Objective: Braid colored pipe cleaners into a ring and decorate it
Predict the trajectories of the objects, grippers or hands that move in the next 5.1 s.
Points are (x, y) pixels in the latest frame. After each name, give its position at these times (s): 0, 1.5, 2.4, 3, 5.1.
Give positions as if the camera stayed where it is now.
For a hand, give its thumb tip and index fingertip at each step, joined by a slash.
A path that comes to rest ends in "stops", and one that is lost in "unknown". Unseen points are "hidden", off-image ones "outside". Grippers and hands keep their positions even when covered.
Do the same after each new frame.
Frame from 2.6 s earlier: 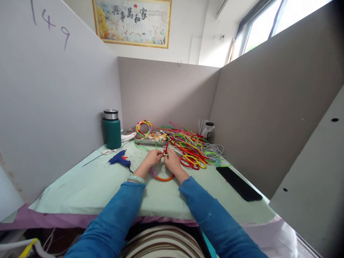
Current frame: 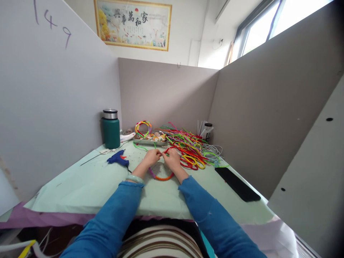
red pipe cleaner: (168, 150) (163, 164) (167, 160) (172, 156) (171, 154)
left hand: (160, 155)/(160, 157) (160, 152)/(160, 154) (164, 151)/(164, 152) (166, 155)/(167, 154) (165, 158)/(165, 161)
right hand: (163, 153)/(164, 155) (170, 145)/(166, 148) (162, 155)/(164, 155) (168, 151)/(171, 154) unknown

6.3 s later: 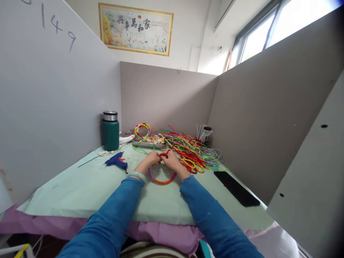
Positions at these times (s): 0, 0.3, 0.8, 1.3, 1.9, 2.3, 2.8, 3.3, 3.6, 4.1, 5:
left hand: (161, 161)/(161, 163) (161, 159)/(162, 162) (160, 159)/(162, 162) (160, 156)/(160, 160) (159, 159)/(161, 161) (158, 157)/(161, 157) (161, 157)/(161, 158) (160, 157)/(160, 158) (160, 157)/(160, 158) (159, 154)/(160, 155) (159, 154)/(160, 155)

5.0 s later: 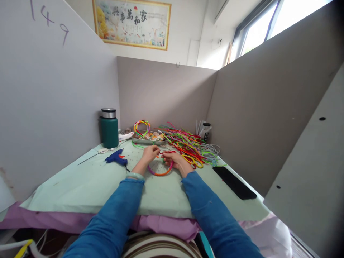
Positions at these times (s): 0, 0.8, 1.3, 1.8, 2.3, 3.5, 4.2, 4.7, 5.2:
purple, orange and pink pipe-cleaner ring: (159, 175) (161, 182) (161, 182) (161, 180) stops
left hand: (159, 150)/(160, 152) (165, 155)/(166, 155) (163, 158)/(165, 158) (162, 156)/(162, 158) (163, 153)/(163, 158) (160, 154)/(159, 156) (161, 156)/(160, 157) (162, 154)/(161, 157) (163, 156)/(162, 158)
right hand: (163, 154)/(162, 154) (169, 148)/(169, 149) (165, 148)/(164, 149) (163, 151)/(162, 152) (163, 151)/(163, 154) (163, 156)/(163, 157) (164, 155)/(163, 156) (163, 155)/(164, 156) (165, 154)/(166, 158)

